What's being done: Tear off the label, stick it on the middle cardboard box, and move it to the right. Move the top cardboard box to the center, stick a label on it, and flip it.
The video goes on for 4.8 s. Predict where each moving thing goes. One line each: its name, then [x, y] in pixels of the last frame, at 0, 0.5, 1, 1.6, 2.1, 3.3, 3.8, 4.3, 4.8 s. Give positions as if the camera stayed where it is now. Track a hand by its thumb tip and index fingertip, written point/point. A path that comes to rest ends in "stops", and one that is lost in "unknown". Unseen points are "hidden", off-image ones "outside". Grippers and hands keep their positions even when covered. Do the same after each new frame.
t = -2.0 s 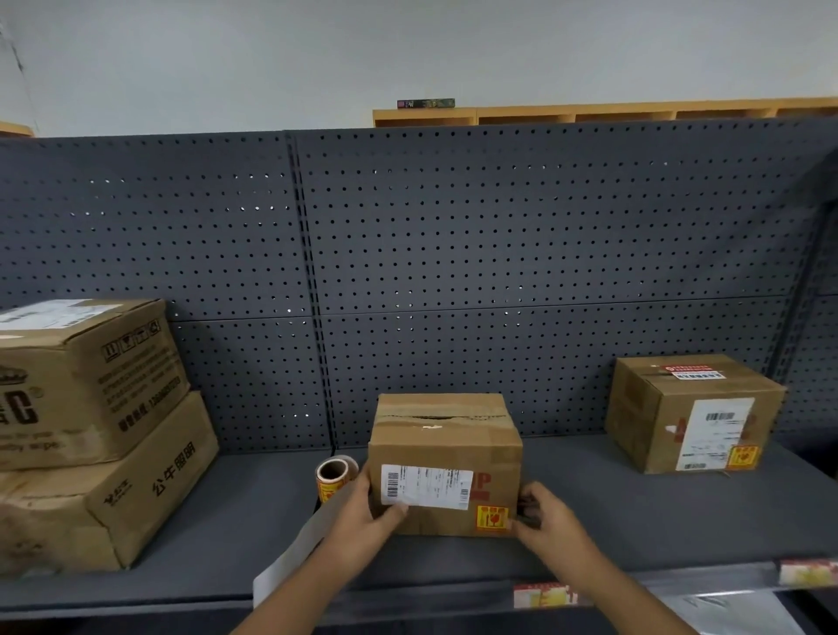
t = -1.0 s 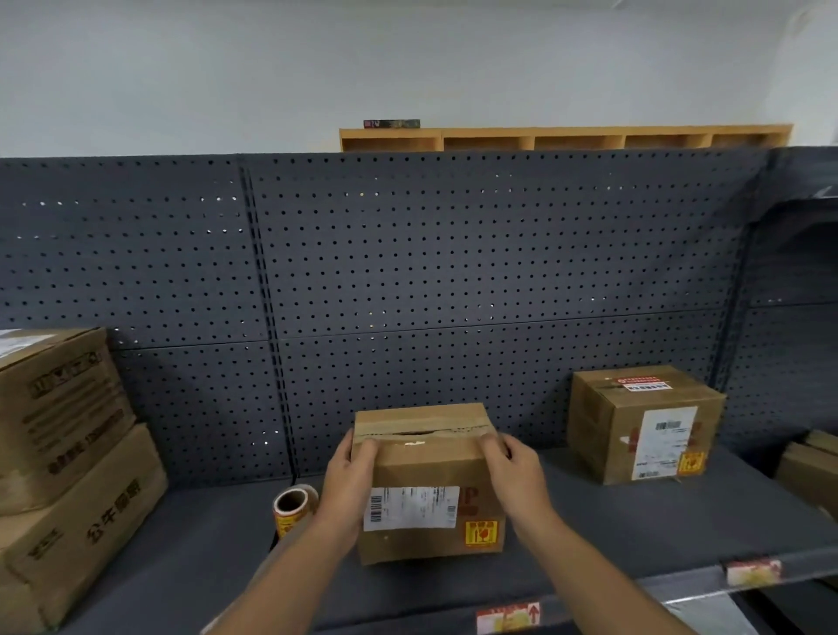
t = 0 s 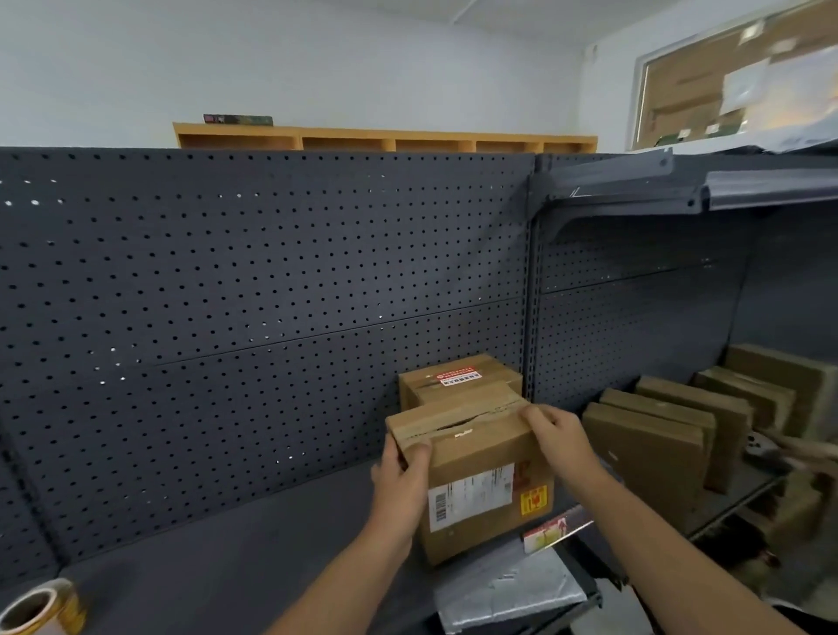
cardboard box with white shipping label and split tape: [474, 471] [498, 460] [501, 460] [497, 454] stops
left hand: [429, 433]/[414, 417] [465, 419]/[435, 408] [473, 415]/[444, 407] [421, 432]/[406, 400] [273, 493]/[264, 446] outside outside outside outside
right hand: [524, 405]/[511, 414] [545, 399]/[540, 397] [548, 400]/[545, 398] [495, 426]/[491, 392] [377, 497]/[374, 448] outside outside outside outside

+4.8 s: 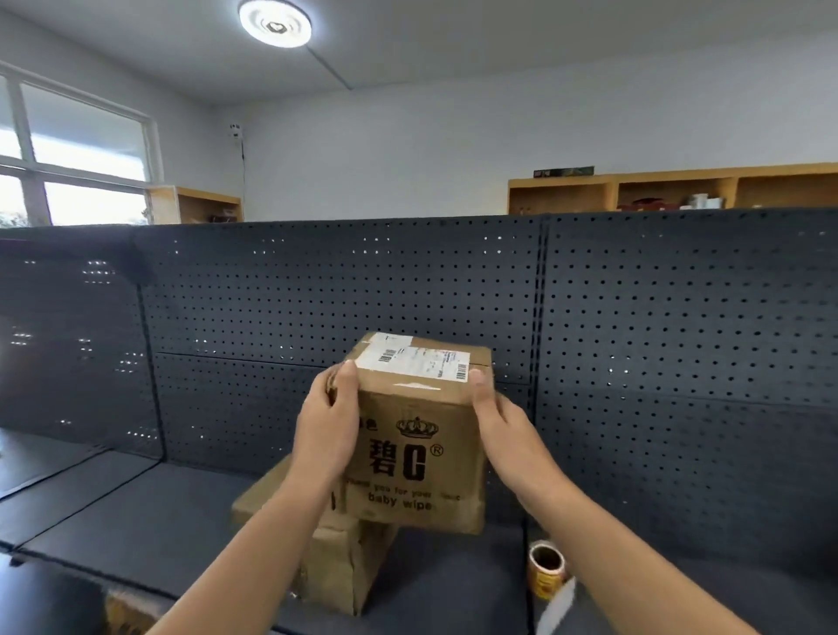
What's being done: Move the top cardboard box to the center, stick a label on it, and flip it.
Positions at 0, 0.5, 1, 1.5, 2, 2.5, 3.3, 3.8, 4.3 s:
baby wipe cardboard box with crown logo: [415, 433] [672, 516] [745, 593] [740, 583] [731, 580] [732, 573] [731, 572] [725, 569] [725, 569]
roll of yellow labels: [547, 568] [547, 568] [547, 568] [547, 568] [547, 568] [547, 568] [557, 568] [564, 569] [543, 578]
left hand: [347, 360]/[351, 360] [599, 436]/[561, 417] [665, 519]/[622, 495] [666, 517]/[627, 494] [694, 593]/[628, 528] [691, 593]/[645, 542] [670, 499]/[627, 486] [578, 553]/[578, 552] [532, 627]/[542, 594]
right hand: [479, 369]/[455, 381] [759, 453]/[710, 459] [818, 557]/[790, 557] [821, 548]/[775, 540] [821, 611]/[808, 573] [824, 631]/[798, 597] [811, 528]/[795, 541] [780, 511]/[765, 494] [632, 568]/[612, 553]

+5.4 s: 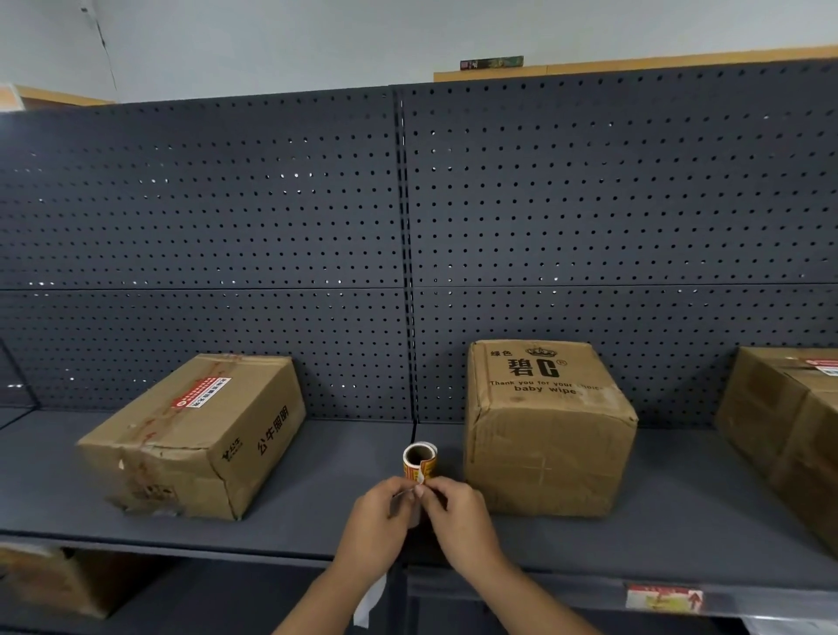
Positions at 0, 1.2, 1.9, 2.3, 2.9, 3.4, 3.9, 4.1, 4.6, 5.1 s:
roll of yellow labels: [420, 465] [428, 474] [447, 475] stops
yellow and red fragile sticker: hidden [475, 497] [505, 526] [540, 551] [745, 486] [740, 399] [714, 408] [705, 411] [670, 404] [673, 401]
left hand: [410, 494]/[426, 495] [432, 488]/[433, 478] [456, 490]/[463, 495] [477, 505]/[482, 512] [560, 433]/[562, 439] [578, 377]/[578, 381] [586, 385]/[580, 387] [590, 386]/[570, 379] [581, 380]/[564, 381] [581, 379]/[565, 373]
right hand: [418, 488]/[409, 495] [483, 477]/[475, 500] [500, 494]/[488, 490] [510, 506]/[515, 515] [598, 438]/[607, 448] [617, 382]/[623, 390] [614, 398]/[622, 401] [617, 401]/[633, 396] [596, 382]/[614, 390] [598, 383]/[605, 392]

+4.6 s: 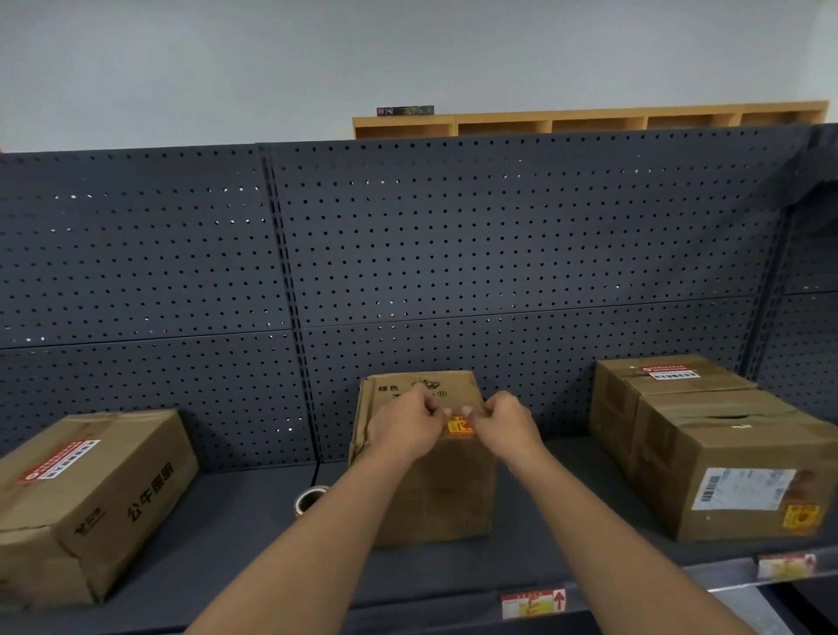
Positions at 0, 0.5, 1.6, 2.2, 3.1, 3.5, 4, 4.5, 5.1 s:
baby wipe cardboard box with crown logo: [424, 457] [424, 457] [414, 459] [427, 448] [430, 464] [441, 462] [451, 447] [428, 461] [434, 458]
yellow and red fragile sticker: [460, 426] [458, 423] [443, 420] [443, 420] hidden hidden hidden hidden hidden
left hand: [450, 405]/[437, 407] [448, 404]/[439, 400] [401, 398]/[393, 387] [353, 411]/[362, 395] [344, 416]/[352, 411] [396, 409]/[380, 390] [361, 454]/[369, 442] [341, 447]/[363, 450] [324, 523]/[310, 528]
right hand: [464, 405]/[482, 411] [464, 406]/[472, 414] [482, 404]/[478, 429] [459, 396]/[452, 399] [417, 405]/[416, 401] [482, 431]/[485, 429] [430, 421]/[441, 388] [355, 478]/[361, 446] [330, 508]/[312, 499]

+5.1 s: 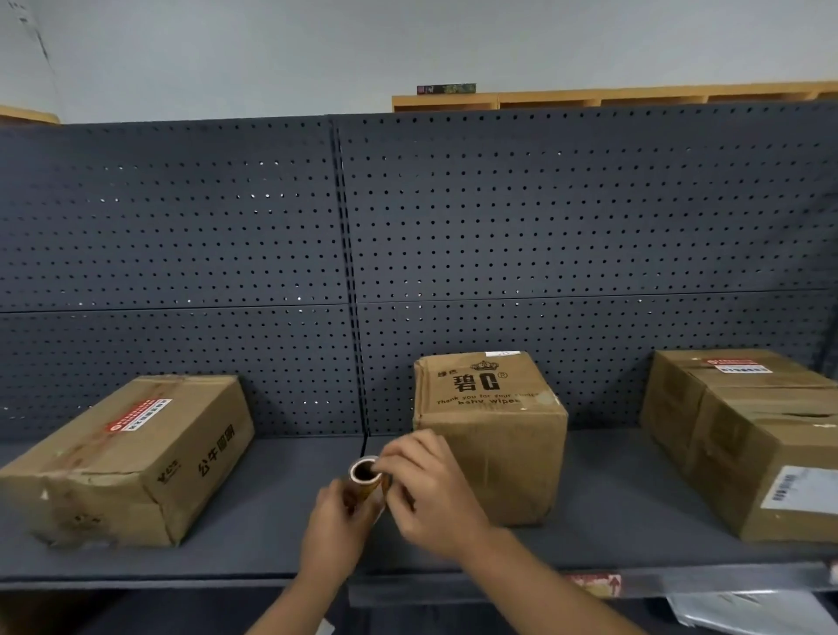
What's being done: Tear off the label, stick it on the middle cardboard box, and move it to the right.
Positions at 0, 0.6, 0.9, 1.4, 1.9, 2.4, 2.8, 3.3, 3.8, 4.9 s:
yellow and red fragile sticker: hidden hidden hidden hidden hidden [383, 487] [397, 461] [395, 456] [430, 459] [530, 392]
left hand: [381, 491]/[368, 495] [356, 513]/[370, 516] [363, 514]/[382, 511] [355, 509]/[379, 499] [346, 505]/[366, 490] [334, 489]/[335, 470] [366, 482]/[368, 457] [399, 460]/[399, 463] [427, 451]/[427, 456] [533, 383]/[511, 377]
right hand: [395, 476]/[379, 466] [365, 504]/[363, 507] [370, 504]/[367, 508] [372, 494]/[371, 508] [381, 497]/[378, 515] [392, 496]/[397, 507] [412, 464]/[419, 476] [396, 493]/[401, 479] [445, 461]/[440, 464] [549, 389]/[555, 388]

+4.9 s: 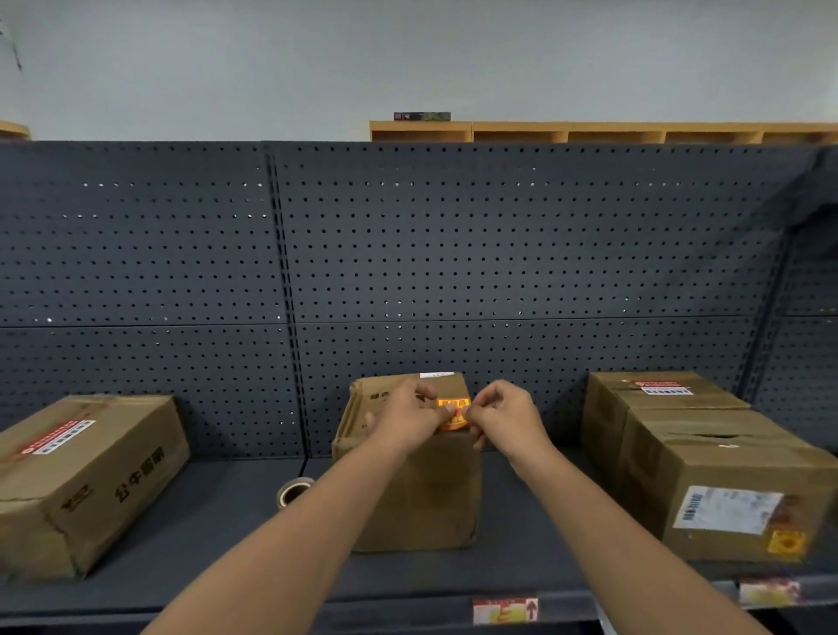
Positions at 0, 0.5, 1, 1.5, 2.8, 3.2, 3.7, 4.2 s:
left hand: [456, 404]/[436, 399] [457, 413]/[439, 409] [455, 405]/[443, 408] [446, 414]/[443, 415] stops
right hand: [470, 410]/[476, 409] [462, 414]/[474, 413] [452, 408]/[473, 414] [464, 411]/[474, 417] [455, 411]/[467, 422] [467, 417]/[468, 426] stops

